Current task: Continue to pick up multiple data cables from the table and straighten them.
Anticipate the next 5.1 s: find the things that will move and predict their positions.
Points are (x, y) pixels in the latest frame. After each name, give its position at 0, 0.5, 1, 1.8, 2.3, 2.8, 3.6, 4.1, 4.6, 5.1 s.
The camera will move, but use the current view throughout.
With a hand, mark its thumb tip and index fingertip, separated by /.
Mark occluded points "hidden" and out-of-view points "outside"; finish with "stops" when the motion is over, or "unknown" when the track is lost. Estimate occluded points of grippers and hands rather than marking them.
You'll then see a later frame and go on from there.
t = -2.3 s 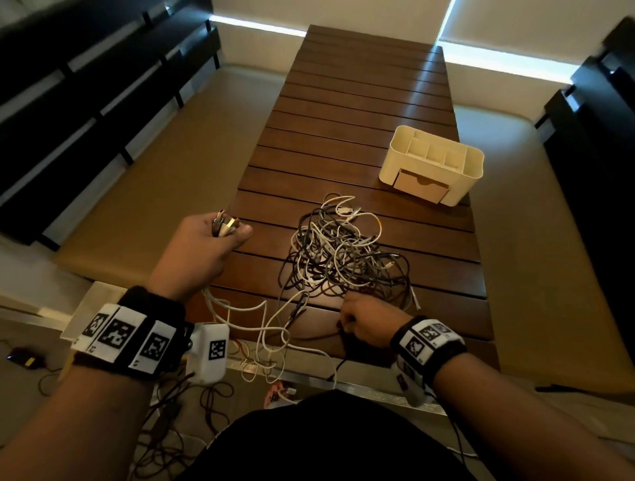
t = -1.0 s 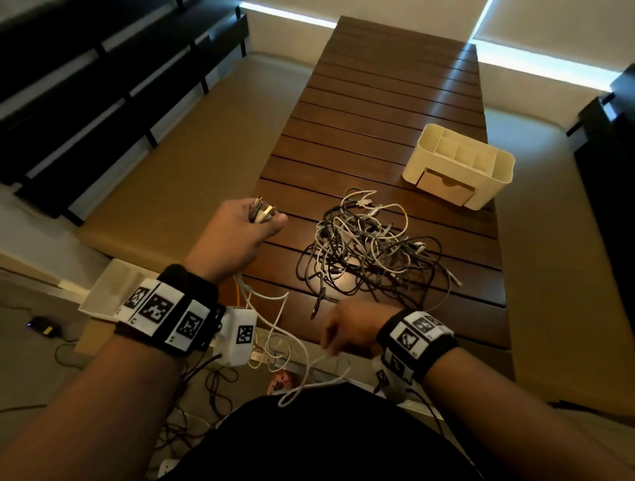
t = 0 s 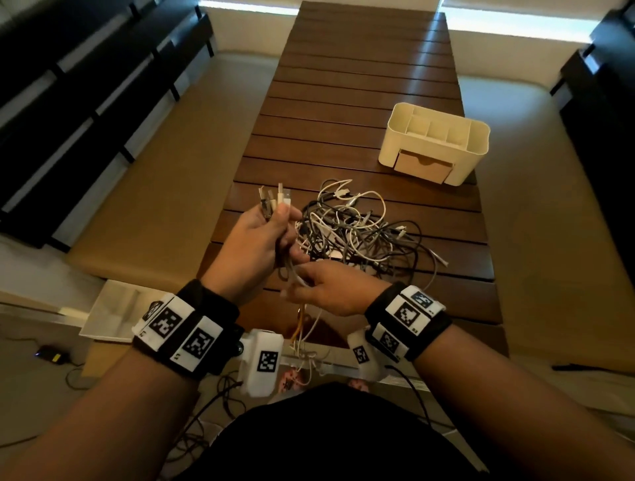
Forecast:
bundle of white and orange data cables: (288, 266) (295, 269) (295, 257) (286, 232) (286, 231) (287, 229) (283, 240) (276, 257) (262, 252) (276, 243)
tangle of black and white cables: (357, 233) (357, 233) (357, 233) (336, 237) (336, 237) (338, 236) (337, 235) (338, 239) (336, 239) (338, 232)
white USB cable: (369, 205) (369, 205) (356, 196) (340, 185) (343, 185) (339, 183) (368, 200) (368, 205) (356, 202) (360, 159)
left hand: (284, 203)/(300, 218) (310, 224)/(316, 239) (299, 197)/(317, 216) (286, 178)/(302, 197) (290, 178)/(304, 198) (294, 180)/(307, 198) (289, 181)/(305, 202) (280, 194)/(297, 215) (265, 188)/(283, 210) (281, 180)/(297, 200)
right hand: (280, 292)/(292, 299) (308, 216)/(291, 202) (315, 200)/(297, 191) (358, 195)/(355, 181) (351, 201)/(346, 197) (345, 202)/(344, 203) (368, 216)/(374, 221) (368, 224)/(379, 226) (354, 189)/(357, 201) (370, 152)/(364, 147)

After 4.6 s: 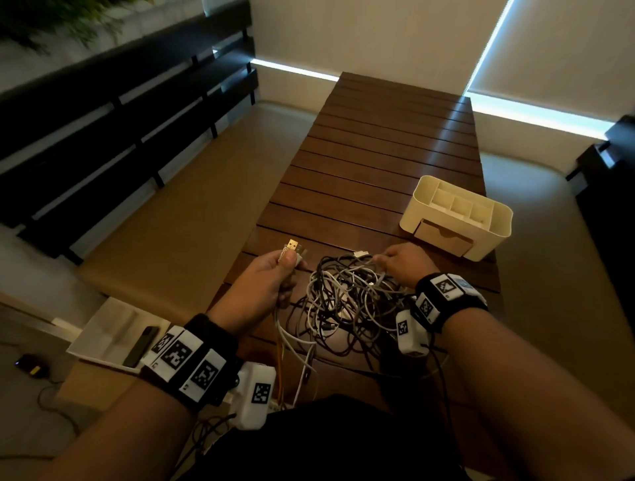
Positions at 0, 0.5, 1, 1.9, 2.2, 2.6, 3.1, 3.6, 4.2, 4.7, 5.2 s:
bundle of white and orange data cables: (279, 312) (294, 304) (295, 313) (273, 332) (285, 330) (299, 323) (302, 322) (294, 324) (285, 329) (298, 328) (299, 325)
tangle of black and white cables: (350, 300) (356, 298) (351, 303) (347, 307) (355, 305) (363, 307) (360, 307) (352, 305) (347, 306) (360, 307) (352, 308)
white USB cable: (375, 266) (387, 229) (380, 288) (376, 298) (384, 284) (391, 288) (390, 304) (374, 298) (371, 301) (378, 299) (365, 281)
left hand: (293, 248)/(306, 271) (309, 242)/(321, 263) (313, 250)/(325, 272) (290, 266)/(303, 288) (306, 266)/(318, 287) (322, 262)/(331, 284) (327, 263)/(335, 285) (317, 263)/(327, 285) (307, 265)/(317, 287) (322, 266)/(331, 288) (320, 261)/(329, 278)
right hand: (375, 254)/(377, 266) (399, 226)/(393, 220) (383, 290)/(400, 316) (373, 293)/(383, 298) (392, 266)/(404, 268) (417, 271)/(426, 263) (389, 307)/(397, 314) (380, 293)/(377, 281) (373, 292)/(369, 289) (373, 282)/(374, 285) (357, 281)/(353, 270)

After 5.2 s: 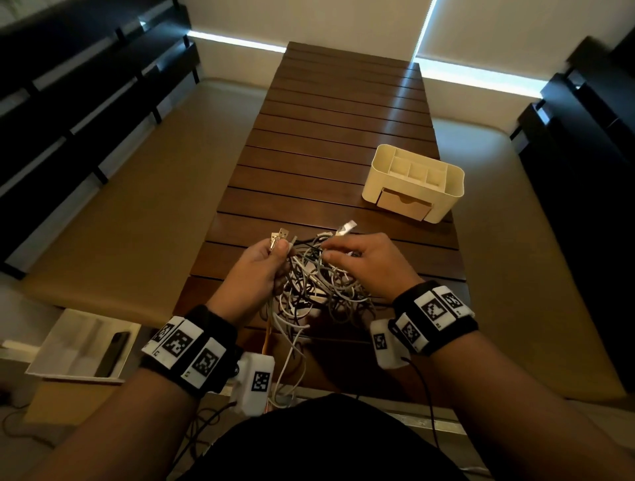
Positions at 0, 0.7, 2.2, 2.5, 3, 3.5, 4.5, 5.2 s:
bundle of white and orange data cables: (272, 305) (277, 301) (263, 296) (273, 310) (253, 313) (273, 322) (262, 306) (254, 285)
white USB cable: (332, 253) (293, 259) (300, 272) (318, 248) (318, 260) (319, 270) (306, 276) (309, 242)
left hand: (285, 239)/(297, 256) (285, 236)/(299, 252) (283, 245)/(283, 246) (311, 252)/(302, 269) (284, 258)/(268, 273) (321, 268)/(315, 286) (298, 242)/(306, 241) (277, 220)/(276, 232)
right hand: (325, 255)/(319, 244) (290, 281)/(287, 279) (321, 262)/(321, 271) (315, 242)/(318, 234) (341, 257)/(338, 261) (321, 264)/(324, 272) (328, 289)/(332, 295) (344, 250)/(345, 260)

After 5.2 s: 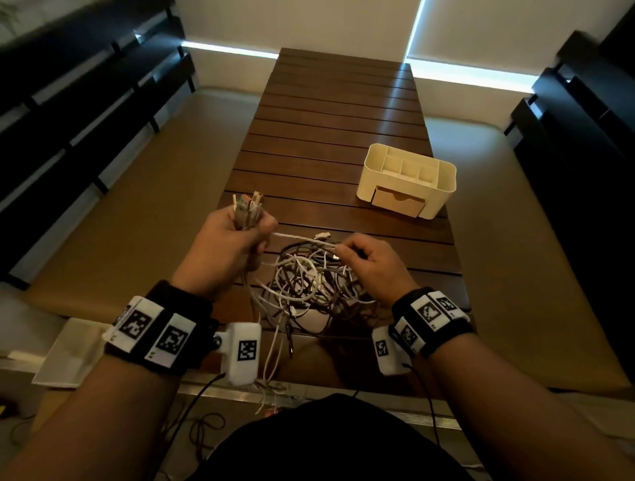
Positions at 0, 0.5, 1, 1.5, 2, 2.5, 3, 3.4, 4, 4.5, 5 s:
bundle of white and orange data cables: (249, 283) (267, 311) (253, 285) (263, 304) (252, 292) (241, 294) (250, 288) (230, 293) (261, 306) (235, 287) (235, 315)
white USB cable: (303, 240) (305, 256) (300, 233) (297, 246) (301, 230) (285, 251) (296, 225) (284, 205) (300, 254) (284, 230) (290, 267)
left hand: (270, 219)/(269, 230) (302, 251)/(307, 252) (277, 220)/(281, 237) (288, 234)/(297, 235) (276, 222)/(281, 242) (261, 218)/(270, 215) (270, 215)/(277, 228) (243, 227)/(256, 226) (288, 238)/(307, 238) (254, 218)/(260, 233) (256, 261)/(257, 278)
right hand: (337, 247)/(339, 257) (307, 247)/(312, 254) (323, 240)/(324, 258) (307, 238)/(308, 245) (328, 244)/(325, 256) (309, 244)/(309, 251) (312, 241)/(312, 259) (329, 215)/(321, 222) (303, 243)/(309, 254) (333, 249)/(334, 262) (312, 308)/(315, 305)

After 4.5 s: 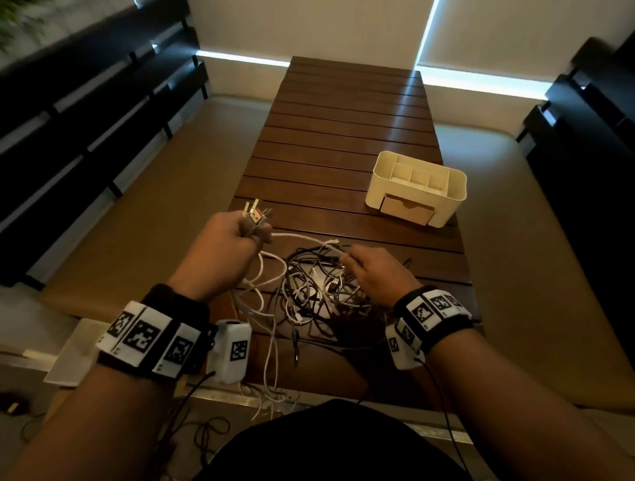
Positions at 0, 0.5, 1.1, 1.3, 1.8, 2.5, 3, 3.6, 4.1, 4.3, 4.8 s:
bundle of white and orange data cables: (243, 293) (243, 320) (270, 344) (258, 332) (250, 337) (203, 333) (226, 329) (255, 308) (258, 319) (223, 304) (223, 315)
white USB cable: (293, 237) (298, 274) (298, 329) (298, 329) (287, 347) (258, 361) (250, 334) hidden hidden hidden hidden
left hand: (263, 224)/(269, 240) (264, 268)/(265, 284) (289, 292)/(293, 303) (267, 270)/(273, 277) (263, 271)/(270, 281) (200, 258)/(212, 268) (229, 259)/(239, 267) (261, 232)/(271, 247) (241, 259)/(266, 255) (187, 234)/(211, 235) (197, 241)/(220, 244)
right hand: (340, 256)/(341, 269) (318, 316)/(322, 312) (304, 333)/(308, 345) (318, 356)/(322, 365) (304, 315)/(317, 324) (305, 377)/(311, 376) (255, 330)/(258, 337) (249, 339)/(237, 315) (260, 360)/(270, 360) (282, 380)/(284, 363) (296, 355)/(285, 350)

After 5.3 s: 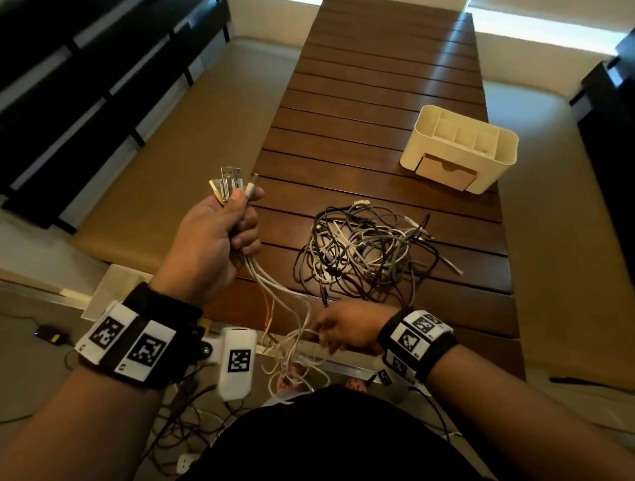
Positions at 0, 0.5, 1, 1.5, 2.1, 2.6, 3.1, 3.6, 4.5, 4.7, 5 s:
bundle of white and orange data cables: (256, 273) (266, 290) (277, 287) (285, 282) (302, 270) (304, 270) (301, 270) (298, 272) (313, 262) (314, 266) (316, 267)
tangle of black and white cables: (364, 251) (363, 247) (366, 249) (362, 248) (361, 248) (365, 246) (363, 248) (364, 250) (373, 256) (376, 257) (378, 258)
left hand: (236, 189)/(261, 195) (266, 228)/(283, 233) (278, 225)/(294, 230) (288, 218)/(301, 222) (308, 209)/(317, 213) (307, 203)/(326, 217) (304, 205)/(323, 219) (301, 206)/(319, 220) (316, 201)/(328, 209) (334, 208)/(329, 225) (337, 221)/(339, 227)
right hand: (320, 335)/(310, 336) (345, 265)/(345, 251) (355, 254)/(351, 246) (358, 255)/(361, 257) (391, 243)/(380, 228) (387, 225)/(379, 239) (377, 246)/(378, 254) (373, 275)/(372, 267) (351, 230)/(346, 226) (338, 245)/(333, 241) (342, 239)/(337, 234)

